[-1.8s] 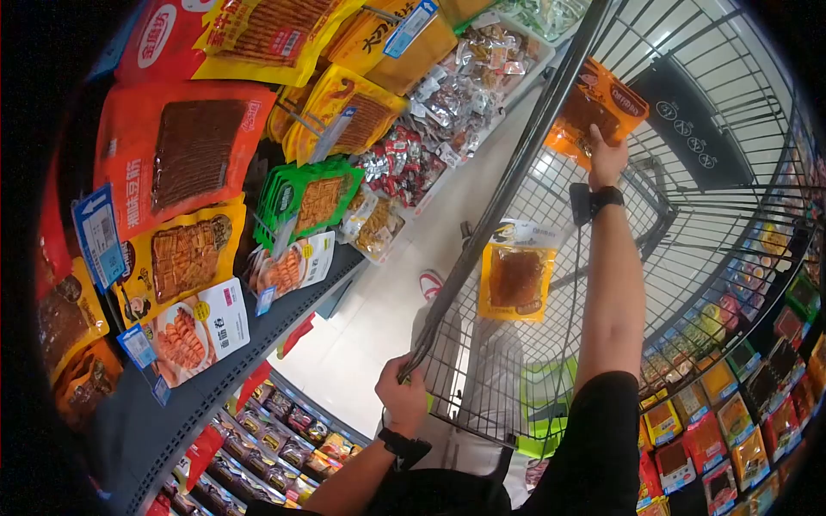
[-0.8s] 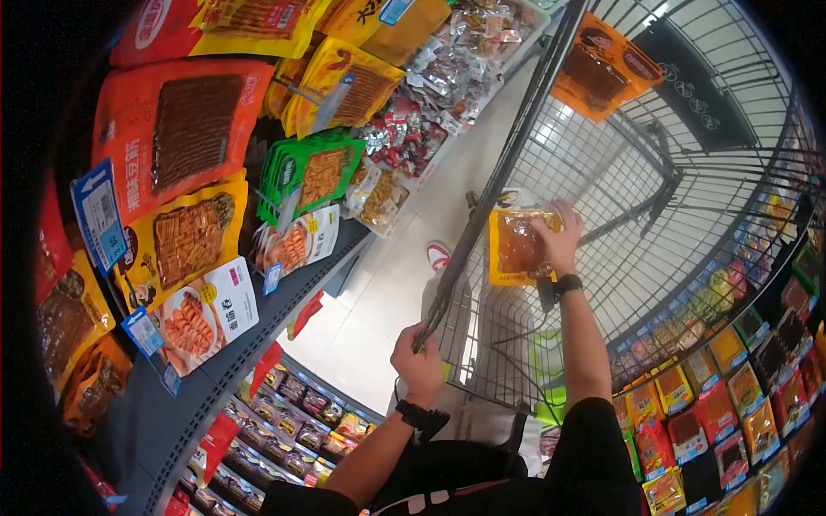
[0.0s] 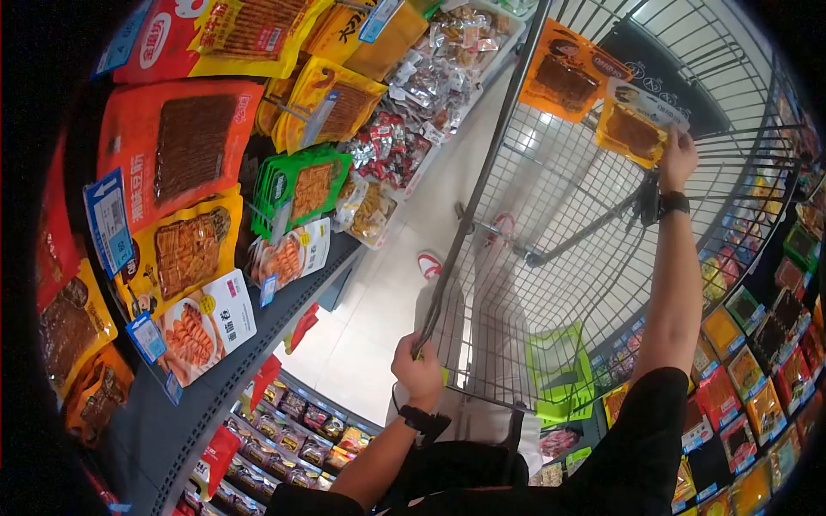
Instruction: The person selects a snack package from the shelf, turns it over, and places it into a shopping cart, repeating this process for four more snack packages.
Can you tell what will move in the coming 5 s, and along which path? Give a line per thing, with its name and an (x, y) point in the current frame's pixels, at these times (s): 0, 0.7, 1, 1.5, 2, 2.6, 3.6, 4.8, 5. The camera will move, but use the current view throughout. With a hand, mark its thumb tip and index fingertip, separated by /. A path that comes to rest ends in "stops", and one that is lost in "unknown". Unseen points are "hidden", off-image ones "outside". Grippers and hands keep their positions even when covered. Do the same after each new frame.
yellow snack package with white top: (638, 126) (623, 121) (656, 135) stops
wire shopping cart: (600, 206) (589, 204) (589, 217) (497, 385) (543, 475) stops
left hand: (428, 333)/(421, 335) (424, 341)/(418, 332) (424, 343)/(419, 334) (417, 337)/(404, 318) (220, 316)/(209, 303) (112, 408)/(105, 387) (119, 470)/(121, 454) outside outside
right hand: (674, 124)/(670, 128) (654, 142)/(671, 151) (599, 219)/(615, 211) (547, 419)/(555, 403) (526, 450)/(535, 435) (521, 465)/(536, 448) (526, 484)/(542, 456) outside outside

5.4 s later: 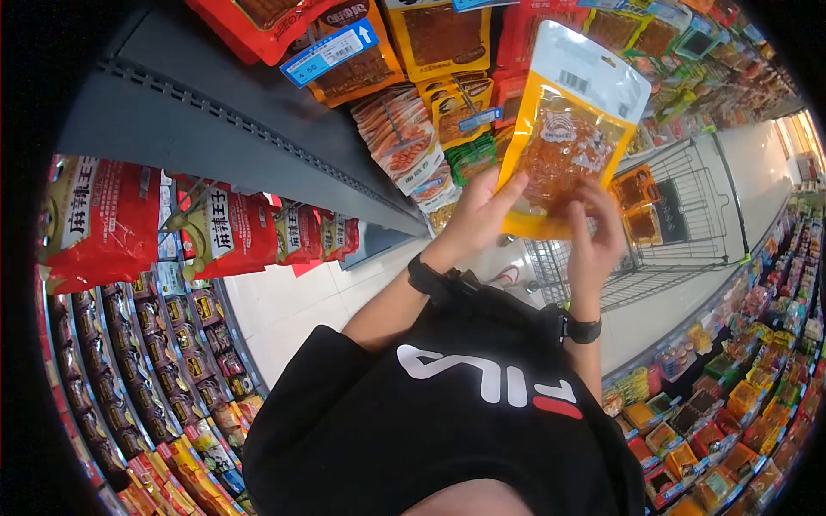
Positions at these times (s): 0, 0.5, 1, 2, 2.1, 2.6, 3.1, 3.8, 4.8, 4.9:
yellow snack package with white top: (572, 135) (571, 167) (584, 168) (615, 195) (599, 217) (657, 225) (651, 222) (658, 223) stops
wire shopping cart: (639, 232) (639, 232) (639, 232) (639, 232) (639, 232) (639, 232) (656, 202) (652, 228) stops
left hand: (526, 177)/(533, 172) (529, 189)/(538, 188) (537, 194)/(526, 156) (559, 219)/(560, 216) (546, 226)/(543, 221) (572, 210)/(564, 190) (573, 201)/(567, 196) (579, 202)/(570, 190) (532, 64)/(512, 43) (538, 55)/(516, 37)
right hand: (572, 207)/(584, 185) (597, 206)/(602, 192) (605, 211)/(612, 198) (614, 241)/(611, 233) (607, 250)/(605, 244) (643, 245)/(644, 244) (645, 238)/(645, 239) (628, 253)/(626, 254) (605, 298)/(603, 297) (608, 306)/(606, 303)

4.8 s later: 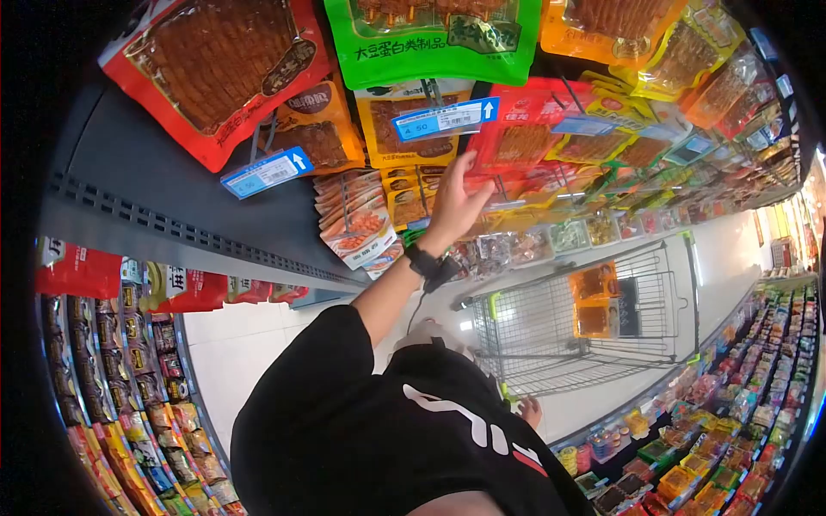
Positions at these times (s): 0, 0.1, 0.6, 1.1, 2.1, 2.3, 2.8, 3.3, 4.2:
red snack package: (523, 132) (523, 132) (525, 131) (537, 145) (611, 326) (605, 328) (611, 325) (600, 357) (614, 358)
left hand: (489, 182)/(475, 153) (497, 174)/(481, 147) (506, 170)/(483, 152) (526, 181)/(505, 172) (563, 316)/(553, 300) (555, 328)/(547, 310) (564, 356)/(556, 307) (548, 334)/(557, 318) (579, 365)/(580, 330)
right hand: (527, 397)/(527, 395) (530, 403)/(530, 399) (534, 415)/(531, 413) (539, 419)/(536, 417) (611, 362)/(603, 342) (595, 345)/(596, 325) (579, 349)/(584, 334) (592, 362)/(610, 344) (579, 356)/(588, 346)

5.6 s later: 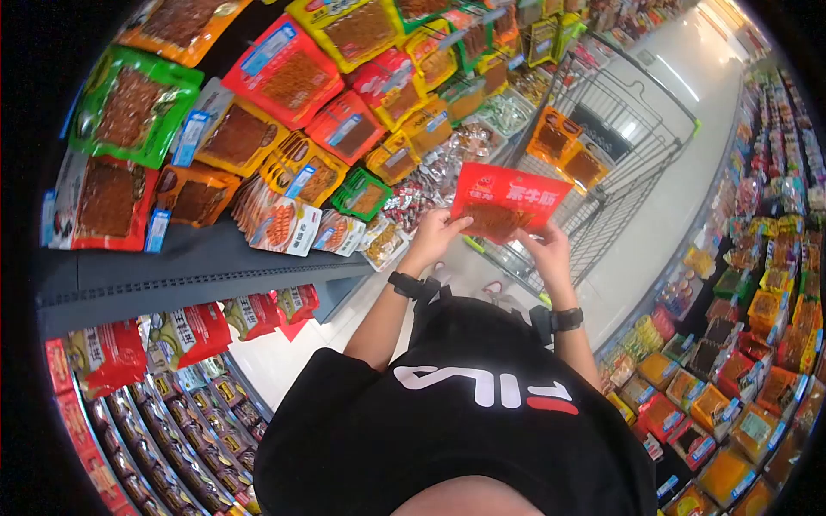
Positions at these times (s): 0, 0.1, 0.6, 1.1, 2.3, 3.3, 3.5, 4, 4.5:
red snack package: (506, 206) (528, 203) (543, 147) (535, 134) (589, 123) stops
wire shopping cart: (581, 181) (581, 181) (581, 181) (570, 172) (599, 165) (620, 140) stops
left hand: (469, 220)/(470, 219) (484, 222)/(484, 218) (529, 198)/(532, 195) (498, 187)/(491, 184) (538, 252)/(516, 237) (479, 226)/(466, 219) (407, 167)/(391, 161) (293, 104)/(268, 113) (312, 103)/(287, 114)
right hand: (520, 232)/(521, 223) (539, 227)/(540, 222) (573, 198)/(573, 192) (553, 152)/(557, 153) (620, 239)/(619, 234) (600, 228)/(596, 224) (583, 230)/(579, 220) (557, 188)/(554, 177) (555, 179)/(554, 171)

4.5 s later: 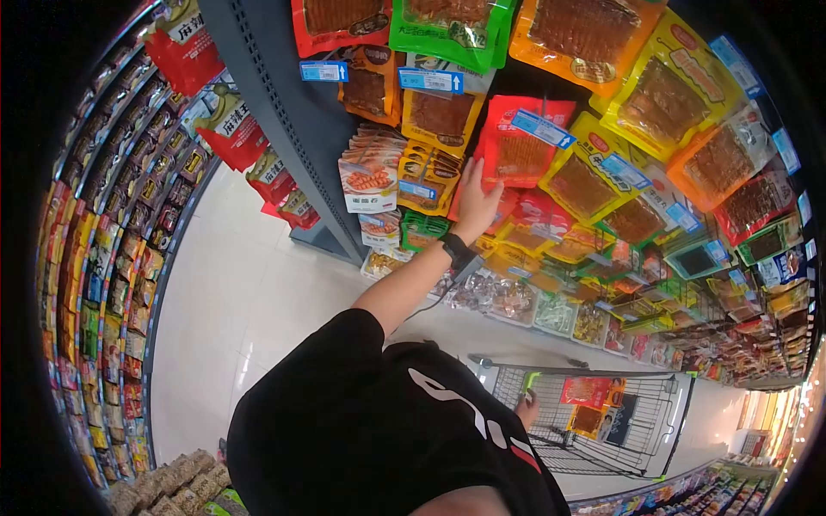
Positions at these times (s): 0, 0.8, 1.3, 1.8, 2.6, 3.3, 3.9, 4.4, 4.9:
red snack package: (524, 144) (515, 174) (538, 258) (546, 265) (553, 260) (570, 267) (558, 259) (564, 299) (553, 400)
left hand: (501, 183)/(482, 160) (488, 191)/(481, 192) (507, 280)/(505, 260) (516, 292)/(505, 251) (518, 278)/(530, 268) (525, 289)/(518, 248) (520, 276)/(527, 274) (533, 312)/(536, 311) (525, 373)/(529, 371)
right hand: (521, 396)/(527, 391) (517, 388)/(520, 384) (552, 308)/(554, 295) (553, 309)/(555, 299) (565, 312)/(561, 300) (569, 318)/(567, 309) (553, 319)/(599, 316) (562, 344)/(568, 338) (564, 420)/(584, 425)

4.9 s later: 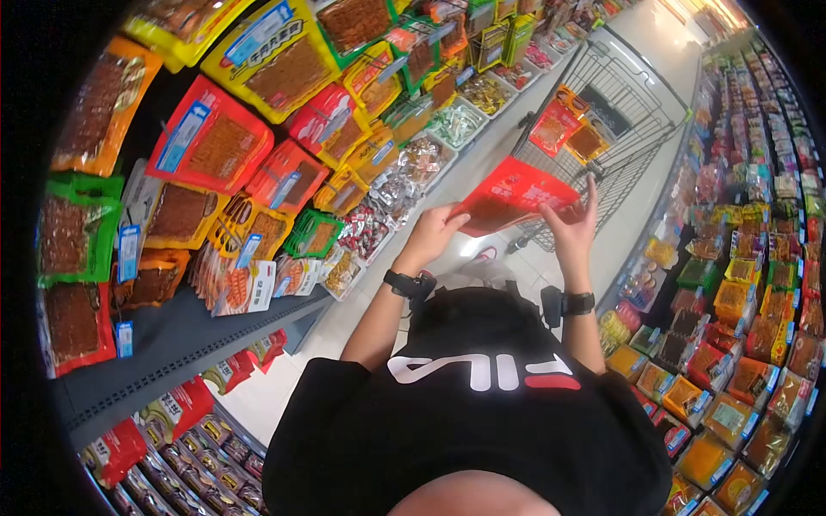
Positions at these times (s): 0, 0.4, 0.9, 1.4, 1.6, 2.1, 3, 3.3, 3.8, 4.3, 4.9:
red snack package: (516, 200) (543, 180) (589, 126) (575, 107) (574, 106) (562, 119) stops
bright yellow snack package: (275, 62) (275, 62) (275, 62) (275, 62) (275, 62) (275, 62) (288, 68) (317, 62) (431, 74) (450, 60) (432, 66)
left hand: (466, 218)/(469, 209) (509, 190)/(509, 186) (522, 156)/(513, 145) (500, 166)/(496, 161) (498, 173)/(493, 166) (449, 151)/(438, 140) (313, 108)/(313, 107) (352, 111)/(341, 108) (442, 149)/(427, 139) (430, 126)/(393, 116) (410, 111)/(408, 102)
right hand: (546, 202)/(568, 180) (575, 181)/(575, 173) (602, 132)/(596, 126) (586, 107)/(593, 96) (578, 123)/(584, 118) (572, 163)/(571, 159) (544, 148)/(541, 142) (506, 132)/(500, 127) (458, 87)/(442, 75) (471, 89)/(457, 76) (478, 95)/(473, 51)

